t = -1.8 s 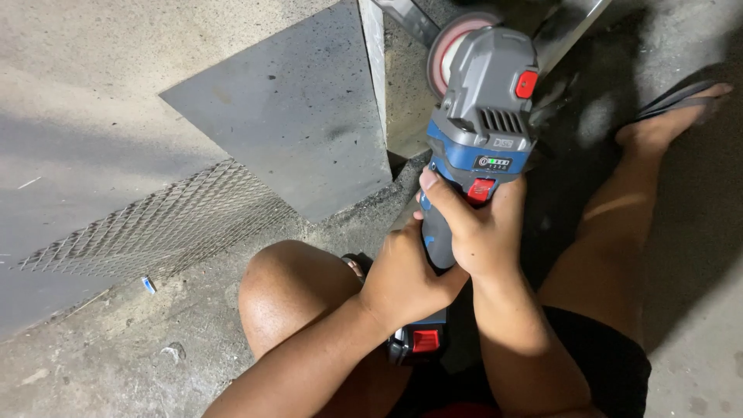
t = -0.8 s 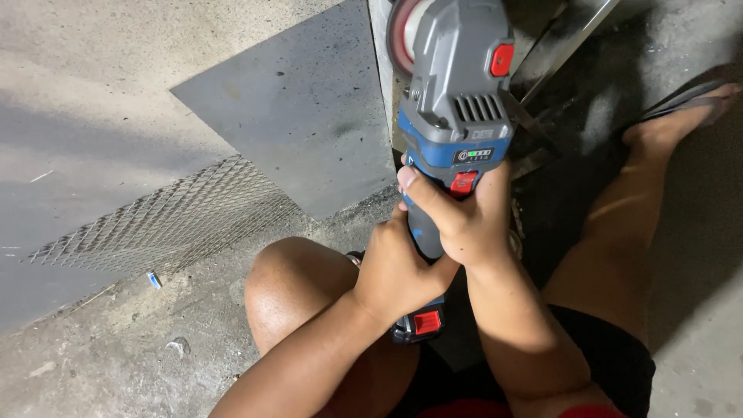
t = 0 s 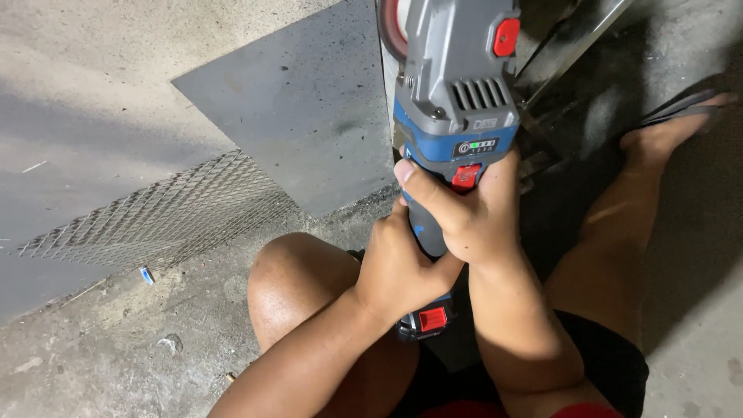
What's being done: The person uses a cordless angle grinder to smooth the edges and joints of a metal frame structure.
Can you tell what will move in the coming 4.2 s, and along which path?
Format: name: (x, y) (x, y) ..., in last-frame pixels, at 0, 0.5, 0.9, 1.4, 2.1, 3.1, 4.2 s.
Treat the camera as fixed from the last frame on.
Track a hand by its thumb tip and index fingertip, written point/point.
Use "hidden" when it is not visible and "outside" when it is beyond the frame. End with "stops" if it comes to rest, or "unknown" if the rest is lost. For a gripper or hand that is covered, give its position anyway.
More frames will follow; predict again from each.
blue and gray cordless angle grinder: (450, 159) (478, 168) (489, 172) (510, 184) (492, 185) (474, 175) (462, 169)
left hand: (467, 241)/(425, 220) (480, 256)/(441, 227) (472, 260)/(439, 235) (486, 272)/(470, 237) (495, 270)/(480, 260) (484, 262)/(469, 239) (485, 254)/(466, 223)
right hand: (413, 173)/(428, 121) (444, 176)/(458, 136) (456, 181)/(475, 140) (463, 183)/(504, 154) (455, 185)/(472, 178) (430, 177)/(452, 155) (414, 171)/(436, 145)

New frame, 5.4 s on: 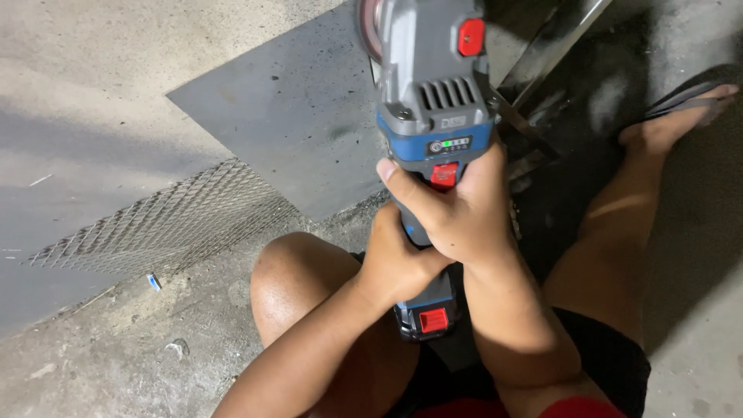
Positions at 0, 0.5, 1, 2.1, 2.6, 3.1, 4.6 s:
blue and gray cordless angle grinder: (434, 160) (440, 166) (414, 154) (476, 198) (469, 188) (466, 186) (459, 182)
left hand: (455, 249)/(444, 214) (460, 258)/(449, 219) (438, 241)/(431, 204) (495, 277)/(478, 267) (493, 262)/(480, 261) (488, 263)/(475, 247) (493, 252)/(475, 217)
right hand: (392, 170)/(410, 129) (402, 176)/(413, 139) (369, 168)/(393, 106) (433, 202)/(449, 184) (428, 192)/(446, 174) (425, 190)/(442, 168) (414, 186)/(431, 156)

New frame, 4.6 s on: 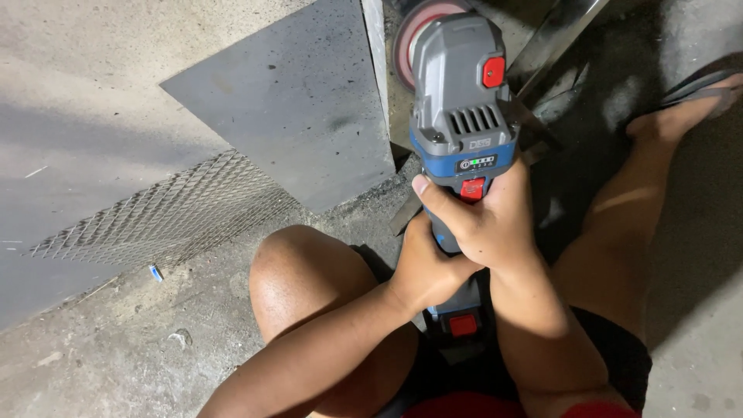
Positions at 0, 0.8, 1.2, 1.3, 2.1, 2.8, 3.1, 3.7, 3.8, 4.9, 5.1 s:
blue and gray cordless angle grinder: (463, 176) (464, 179) (460, 172) (463, 172) (441, 166) (467, 179) (456, 173) (441, 174) (442, 179) (436, 164) (442, 166)
left hand: (497, 249)/(478, 213) (496, 254)/(480, 226) (492, 248)/(472, 219) (491, 250)/(473, 219) (468, 246)/(461, 204) (483, 264)/(474, 223) (478, 257)/(468, 210) (467, 255)/(457, 215) (468, 259)/(461, 216) (462, 248)/(452, 212) (467, 252)/(455, 207)
right hand: (416, 181)/(435, 150) (418, 185)/(438, 152) (413, 178)/(434, 140) (416, 179)/(439, 141) (399, 178)/(416, 134) (428, 189)/(443, 145) (417, 183)/(431, 147) (399, 184)/(416, 134) (402, 189)/(417, 146) (388, 174)/(407, 117) (396, 176)/(410, 131)

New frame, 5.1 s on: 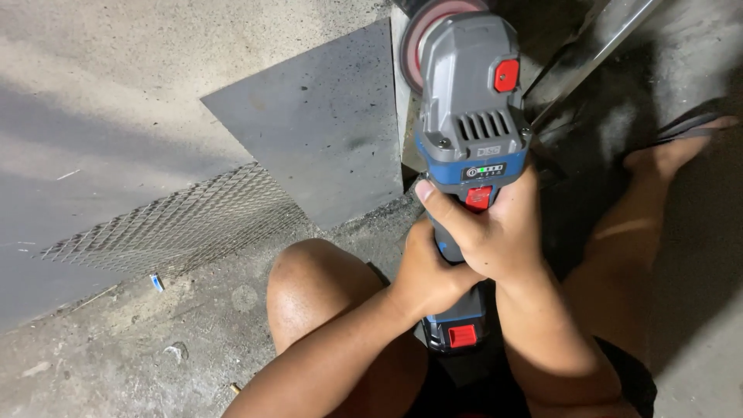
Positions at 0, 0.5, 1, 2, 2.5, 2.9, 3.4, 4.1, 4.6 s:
blue and gray cordless angle grinder: (469, 185) (474, 186) (440, 177) (449, 166) (458, 178) (473, 182) (451, 171) (468, 166) (449, 157)
left hand: (487, 266)/(476, 223) (489, 270)/(479, 227) (470, 250)/(461, 205) (473, 247)/(464, 205) (479, 259)/(469, 222) (493, 263)/(481, 238) (488, 252)/(471, 221) (483, 267)/(468, 227) (473, 263)/(462, 220)
right hand: (431, 191)/(447, 152) (436, 191)/(450, 159) (399, 188)/(420, 134) (407, 174)/(426, 129) (420, 186)/(434, 139) (421, 183)/(445, 156) (398, 166)/(421, 134) (427, 176)/(440, 138) (403, 170)/(417, 128)

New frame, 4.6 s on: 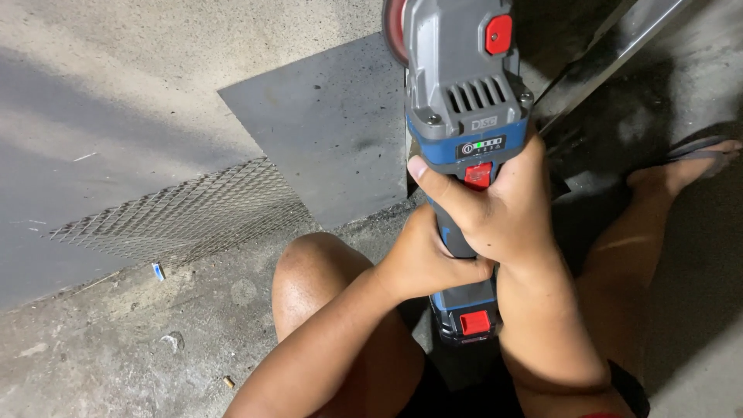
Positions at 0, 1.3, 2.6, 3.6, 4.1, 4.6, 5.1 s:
blue and gray cordless angle grinder: (468, 161) (455, 169) (469, 166) (462, 161) (481, 181) (489, 193) (476, 182)
left hand: (483, 266)/(475, 224) (480, 265)/(476, 226) (484, 268)/(476, 231) (479, 261)/(476, 224) (490, 281)/(484, 247) (499, 285)/(493, 248) (505, 267)/(495, 225)
right hand: (425, 169)/(442, 130) (413, 176)/(438, 132) (429, 172)/(442, 135) (418, 166)/(440, 119) (443, 187)/(455, 159) (455, 195)/(468, 165) (439, 189)/(454, 153)

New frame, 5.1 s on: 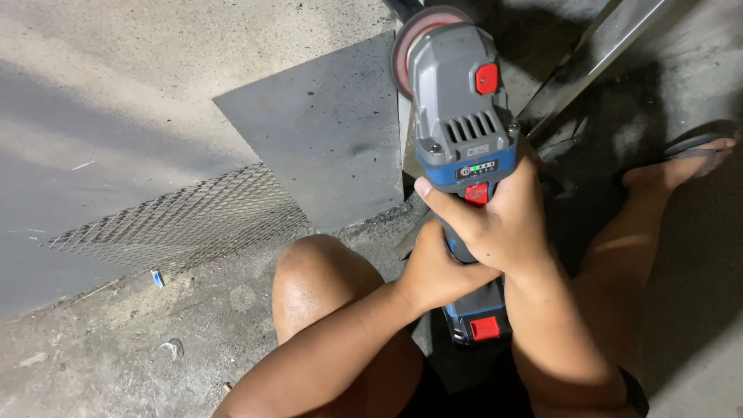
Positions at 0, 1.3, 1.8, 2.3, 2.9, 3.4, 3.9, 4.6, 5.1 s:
blue and gray cordless angle grinder: (467, 181) (471, 177) (484, 181) (460, 166) (480, 184) (455, 171) (482, 190) (459, 170) (468, 182)
left hand: (498, 264)/(487, 222) (495, 264)/(484, 224) (501, 274)/(492, 241) (485, 256)/(480, 211) (495, 275)/(485, 243) (483, 256)/(476, 221) (493, 283)/(485, 249) (485, 258)/(475, 220) (488, 272)/(479, 232)
right hand: (430, 188)/(443, 153) (430, 182)/(449, 144) (449, 185)/(460, 157) (420, 174)/(438, 127) (446, 187)/(454, 163) (414, 179)/(429, 145) (447, 193)/(455, 166) (418, 177)/(433, 143) (429, 186)/(444, 157)

